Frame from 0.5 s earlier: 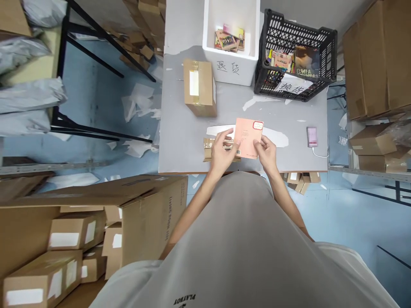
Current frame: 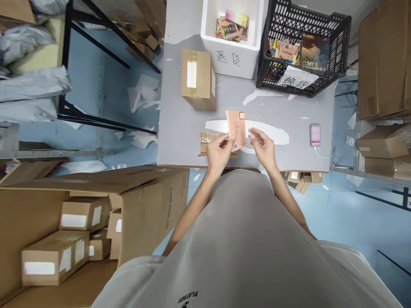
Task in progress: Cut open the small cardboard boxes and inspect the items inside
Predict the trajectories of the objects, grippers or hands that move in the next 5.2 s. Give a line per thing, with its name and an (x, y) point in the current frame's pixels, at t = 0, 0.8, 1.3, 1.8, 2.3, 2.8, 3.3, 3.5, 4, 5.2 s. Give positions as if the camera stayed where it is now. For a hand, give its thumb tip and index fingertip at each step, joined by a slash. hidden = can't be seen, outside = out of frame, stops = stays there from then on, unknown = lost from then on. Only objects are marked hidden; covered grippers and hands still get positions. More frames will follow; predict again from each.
pink illustrated packet: (236, 130) (246, 136) (246, 131) (245, 139) (243, 143) (243, 141) (238, 141) (242, 135) (244, 144) (240, 145)
left hand: (237, 136)/(236, 137) (240, 140)/(237, 138) (250, 144)/(246, 140) (238, 143)/(236, 142) (234, 141)/(231, 134) (235, 140)/(233, 146) (228, 136)/(231, 141) (241, 142)/(238, 139) (235, 140)/(231, 136) (233, 145)/(231, 143)
right hand: (248, 135)/(247, 129) (257, 138)/(250, 135) (246, 141)/(244, 134) (253, 141)/(247, 138) (251, 141)/(252, 135) (250, 141)/(252, 148) (256, 138)/(247, 142) (248, 143)/(245, 135) (250, 140)/(240, 144) (251, 142)/(246, 144)

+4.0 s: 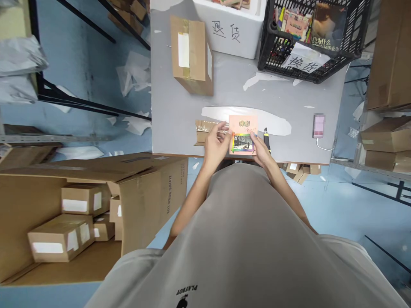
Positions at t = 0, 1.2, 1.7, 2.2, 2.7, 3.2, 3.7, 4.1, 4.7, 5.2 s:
pink illustrated packet: (243, 134) (239, 135) (240, 131) (250, 128) (238, 92) hidden hidden hidden hidden hidden
opened small cardboard box: (204, 132) (204, 132) (204, 132) (204, 132) (204, 132) (204, 132) (210, 132) (263, 150) (353, 186) (357, 176)
left hand: (234, 130)/(230, 125) (231, 135)/(229, 133) (229, 130)/(233, 129) (250, 145)/(251, 128) (226, 100)/(226, 93) (171, 106)/(175, 109) (198, 131)/(203, 137) (238, 137)/(240, 137) (333, 177)/(328, 172) (345, 168)/(345, 168)
right hand: (249, 130)/(239, 135) (251, 133)/(245, 135) (245, 130)/(242, 120) (240, 132)/(236, 129) (244, 109)/(247, 90) (243, 120)/(244, 121) (237, 136)/(238, 136) (277, 162)/(274, 161) (348, 197)/(339, 197) (351, 192)/(347, 191)

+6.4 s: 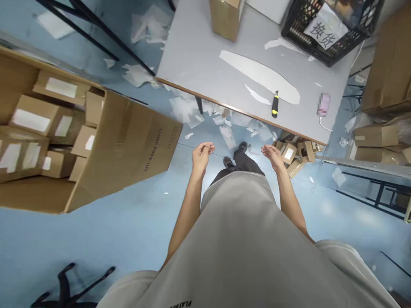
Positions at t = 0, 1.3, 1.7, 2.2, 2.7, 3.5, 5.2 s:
taped cardboard box with white labels: (10, 156) (10, 156) (10, 156) (10, 156) (10, 156) (10, 156) outside
left hand: (209, 144)/(212, 145) (243, 135)/(242, 138) (235, 133)/(235, 133) (158, 141)/(163, 141) (99, 126)/(109, 127) (13, 137)/(40, 147) unknown
right hand: (265, 144)/(265, 147) (279, 139)/(278, 142) (268, 121)/(266, 125) (205, 112)/(210, 117) (148, 102)/(159, 107) (39, 89)/(57, 94) outside

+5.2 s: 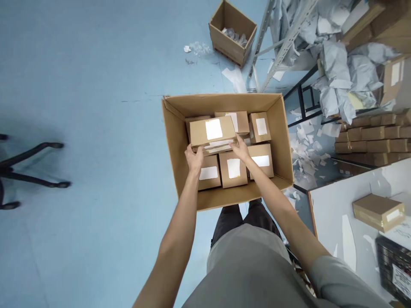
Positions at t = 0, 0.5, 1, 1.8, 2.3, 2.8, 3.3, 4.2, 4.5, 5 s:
taped cardboard box with white labels: (213, 133) (300, 162) (342, 206) (349, 217) stops
taped cardboard box with white labels: (195, 122) (195, 122) (195, 122) (195, 122) (195, 122) (200, 134) (200, 134) (299, 165) (387, 213) (379, 253)
right hand: (227, 140)/(231, 132) (320, 196)/(316, 185) (346, 235)/(338, 230) (322, 203)/(314, 197) (244, 179)/(242, 175) (236, 183)/(235, 178) (211, 147)/(216, 143) (323, 202)/(313, 180) (389, 257)/(379, 237) (364, 281)/(358, 264)

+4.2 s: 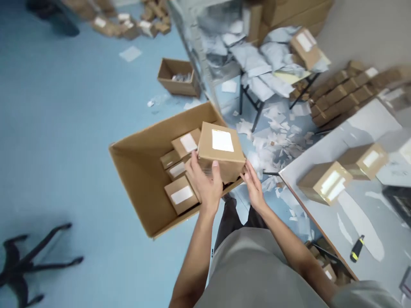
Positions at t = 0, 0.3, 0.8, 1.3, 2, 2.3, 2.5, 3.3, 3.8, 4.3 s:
taped cardboard box with white labels: (221, 151) (330, 159) (369, 204) (352, 204) stops
taped cardboard box with white labels: (181, 195) (181, 195) (181, 195) (181, 195) (181, 195) (181, 195) (181, 193) (207, 152) outside (373, 226)
left hand: (215, 162)/(196, 149) (343, 179)/(340, 155) (373, 241)/(385, 231) (332, 220)/(337, 218) unknown
right hand: (245, 174)/(244, 159) (345, 202)/(339, 186) (368, 242)/(359, 226) (329, 212)/(320, 212) (200, 192)/(200, 193) (187, 190)/(188, 186) (183, 184)/(180, 178) (219, 163)/(218, 144) outside (366, 251)/(357, 247)

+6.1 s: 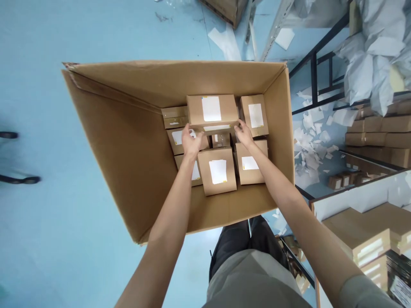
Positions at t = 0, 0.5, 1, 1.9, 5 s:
taped cardboard box with white labels: (358, 237) (358, 237) (358, 237) (358, 237) (373, 228)
taped cardboard box with white labels: (374, 275) (374, 275) (374, 275) (374, 275) (383, 258)
taped cardboard box with white labels: hidden (365, 285) (365, 285) (365, 285) (384, 275)
taped cardboard box with white labels: (213, 113) (315, 163) outside (364, 298) hidden
left hand: (201, 133)/(189, 123) (282, 203)/(285, 178) outside (378, 303)/(382, 296) (374, 229)/(372, 210)
right hand: (230, 121)/(235, 117) (350, 230)/(333, 193) outside outside/(338, 301) unknown

